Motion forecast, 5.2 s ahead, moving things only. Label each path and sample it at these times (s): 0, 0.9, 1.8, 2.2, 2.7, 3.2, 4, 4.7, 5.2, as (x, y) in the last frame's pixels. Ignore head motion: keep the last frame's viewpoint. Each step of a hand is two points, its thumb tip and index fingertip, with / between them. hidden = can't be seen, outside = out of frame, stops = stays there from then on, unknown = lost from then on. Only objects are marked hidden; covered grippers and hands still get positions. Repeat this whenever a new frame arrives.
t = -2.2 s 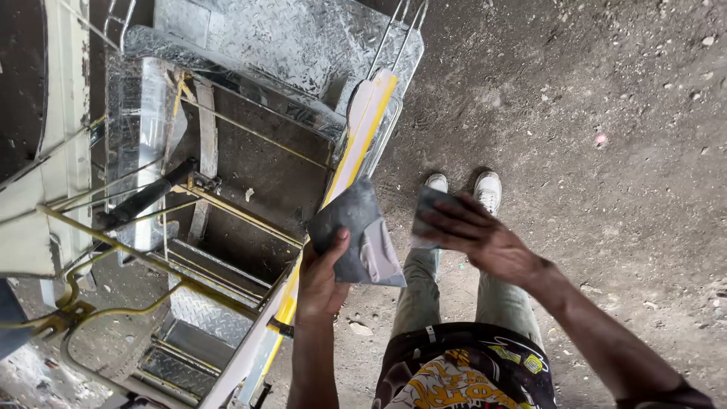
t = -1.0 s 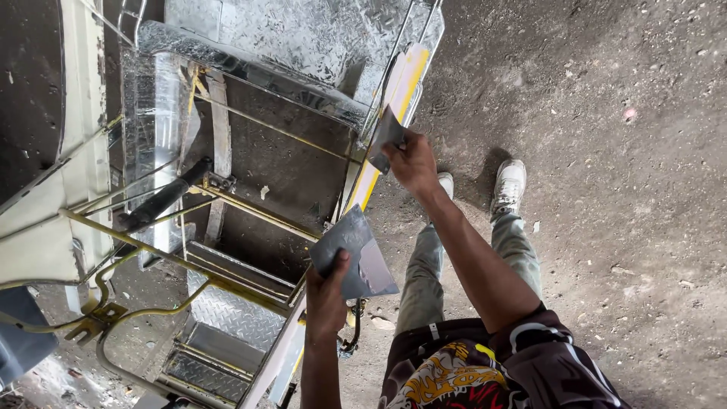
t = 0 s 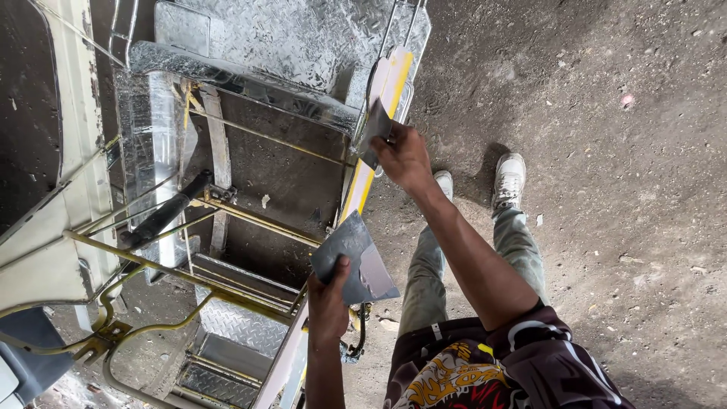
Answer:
large metal putty scraper: (354, 260) (354, 264) (358, 257) (394, 233) (369, 248) (359, 286) (358, 296) (326, 342) (319, 342)
small metal putty spreader: (373, 132) (379, 117) (429, 245) (426, 252) (427, 260) (404, 296) (404, 270) (335, 249) (340, 219)
left hand: (343, 262)/(347, 255) (343, 266)/(345, 257) (340, 259)/(336, 242) (398, 245)/(399, 248) (365, 258)/(374, 253) (344, 288)/(352, 276) (352, 298)/(365, 299) (317, 342)/(326, 336) (312, 340)/(322, 336)
right hand: (378, 143)/(376, 129) (379, 130)/(377, 120) (465, 269)/(415, 258) (459, 286)/(415, 275) (445, 291)/(414, 286) (413, 326)/(391, 304) (419, 302)/(395, 281) (343, 259)/(335, 243) (342, 227)/(344, 212)

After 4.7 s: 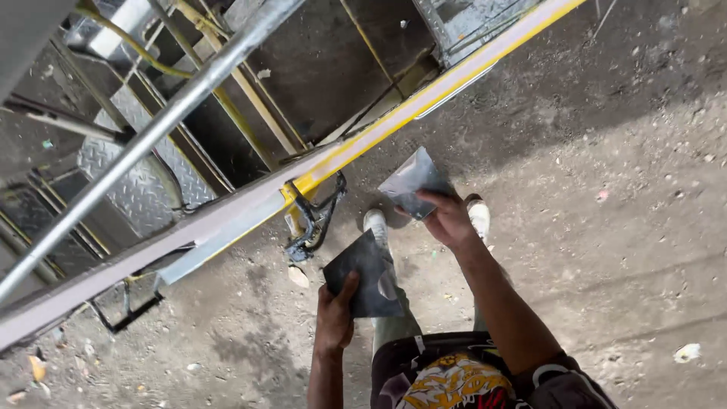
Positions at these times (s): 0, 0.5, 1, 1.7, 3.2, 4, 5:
large metal putty scraper: (363, 278) (364, 274) (370, 273) (377, 268) (384, 215) (390, 219) (438, 212)
small metal putty spreader: (416, 183) (395, 163) (398, 161) (424, 137) (431, 166) (422, 153) (485, 230)
left hand: (354, 275)/(363, 273) (358, 268)/(367, 269) (361, 268)/(367, 266) (368, 262)/(375, 260) (375, 217)/(371, 205) (382, 220)/(376, 205) (430, 207)/(430, 194)
right hand: (422, 197)/(417, 176) (395, 172)/(400, 159) (393, 168)/(400, 151) (420, 143)/(422, 130) (423, 180)/(423, 169) (413, 168)/(414, 157) (495, 266)/(483, 234)

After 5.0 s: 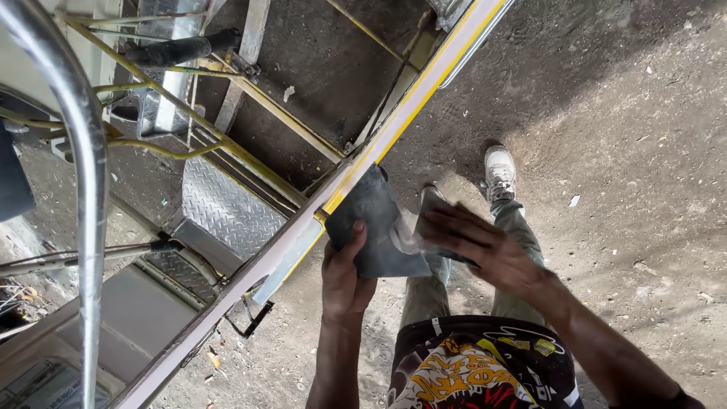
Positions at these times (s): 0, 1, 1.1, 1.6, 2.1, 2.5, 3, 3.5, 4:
large metal putty scraper: (373, 227) (373, 249) (372, 252) (367, 253) (366, 254) (358, 230) (382, 222) (387, 233) (381, 235)
small metal putty spreader: (441, 226) (394, 131) (393, 132) (409, 129) (391, 116) (405, 238) (457, 220) (439, 134) (412, 116)
left hand: (359, 227)/(363, 209) (365, 249)/(371, 251) (364, 250)/(372, 253) (358, 250)/(369, 253) (357, 253)/(365, 254) (349, 230)/(355, 224) (376, 224)/(379, 218) (385, 230)/(385, 233) (376, 236)/(377, 229)
right hand: (465, 259)/(430, 237) (393, 146)/(395, 133) (388, 144)/(391, 132) (403, 146)/(406, 129) (381, 130)/(387, 108) (427, 261)/(391, 231) (492, 203)/(457, 194) (440, 148)/(441, 144) (406, 131)/(407, 119)

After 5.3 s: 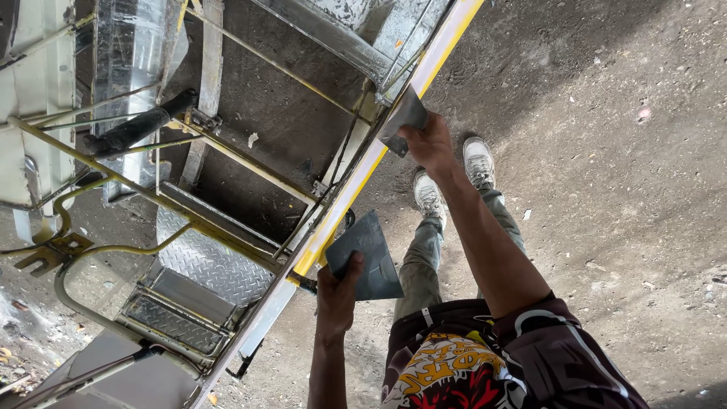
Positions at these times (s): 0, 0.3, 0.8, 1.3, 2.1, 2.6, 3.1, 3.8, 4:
large metal putty scraper: (363, 259) (364, 257) (362, 243) (390, 234) (352, 310) (328, 345) (302, 360) (320, 364) (315, 361)
small metal putty spreader: (402, 122) (393, 124) (427, 244) (428, 225) (392, 342) (381, 358) (372, 305) (352, 202) (349, 199)
left hand: (357, 258)/(359, 255) (358, 256)/(359, 253) (347, 244)/(346, 229) (391, 244)/(392, 253) (349, 316)/(359, 321) (323, 347)/(332, 351) (293, 363)/(307, 356) (311, 363)/(325, 360) (306, 363)/(321, 358)
right hand: (400, 129)/(395, 124) (392, 135)/(396, 125) (445, 271)/(407, 246) (451, 252)/(400, 245) (391, 375)/(377, 358) (395, 382)/(367, 371) (392, 313)/(373, 294) (348, 208)/(355, 192) (340, 209)/(361, 188)

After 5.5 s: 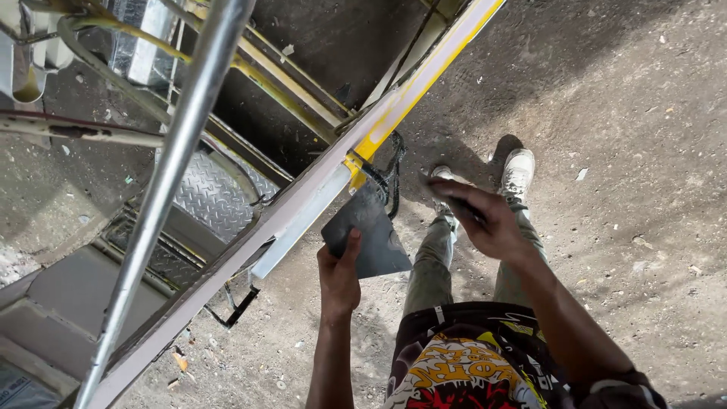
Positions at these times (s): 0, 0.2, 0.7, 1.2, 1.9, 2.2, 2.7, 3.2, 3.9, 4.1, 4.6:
large metal putty scraper: (365, 235) (379, 229) (378, 238) (387, 229) (387, 258) (383, 260) (380, 258) (379, 258) (368, 228) (386, 218) (433, 232)
small metal putty spreader: (452, 197) (420, 230) (442, 260) (473, 255) (416, 116) (409, 124) (429, 159) (401, 123) (427, 192) (445, 251) (456, 260)
left hand: (355, 235)/(362, 245) (379, 233)/(379, 249) (370, 241)/(375, 236) (375, 228)/(380, 232) (380, 257)/(390, 264) (376, 256)/(386, 258) (371, 254)/(382, 259) (371, 255)/(381, 258) (354, 230)/(358, 227) (381, 221)/(384, 212) (433, 246)/(433, 233)
right hand: (451, 209)/(437, 185) (441, 262)/(403, 245) (454, 306)/(430, 273) (484, 274)/(444, 258) (410, 129)/(416, 107) (400, 136)/(418, 112) (428, 174)/(431, 155) (397, 134)/(398, 132) (435, 219)/(426, 194) (461, 285)/(430, 263) (469, 285)/(444, 259)

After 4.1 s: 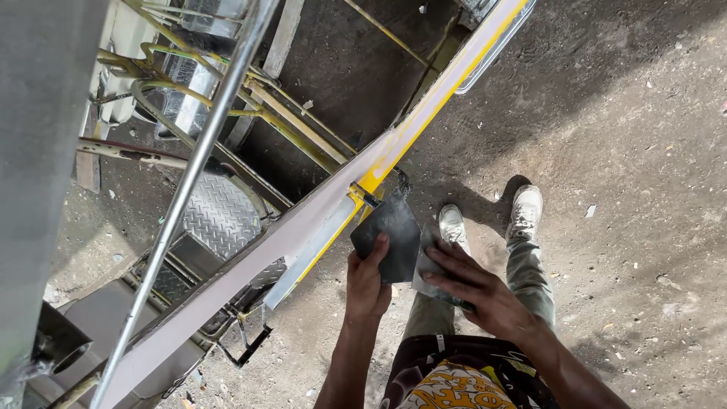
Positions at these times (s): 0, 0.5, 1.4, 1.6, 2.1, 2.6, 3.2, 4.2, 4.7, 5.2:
large metal putty scraper: (387, 237) (426, 249) (372, 239) (358, 247) (372, 269) (374, 273) (375, 278) (398, 275) (438, 333) (365, 352)
small metal putty spreader: (440, 267) (452, 277) (435, 281) (450, 241) (403, 149) (396, 149) (405, 144) (451, 314) (483, 341) (444, 372)
left hand: (382, 240)/(386, 232) (426, 261)/(427, 250) (368, 240)/(368, 263) (349, 246)/(358, 250) (364, 267)/(372, 281) (365, 270)/(376, 277) (367, 274)/(377, 278) (393, 276)/(399, 269) (439, 351)/(444, 345) (364, 367)/(377, 359)
right hand: (457, 301)/(423, 277) (467, 302)/(439, 275) (464, 294)/(420, 284) (467, 259)/(435, 240) (402, 162)/(409, 157) (389, 160)/(392, 158) (400, 159)/(407, 155) (466, 360)/(430, 330) (493, 365)/(454, 349) (457, 405)/(423, 386)

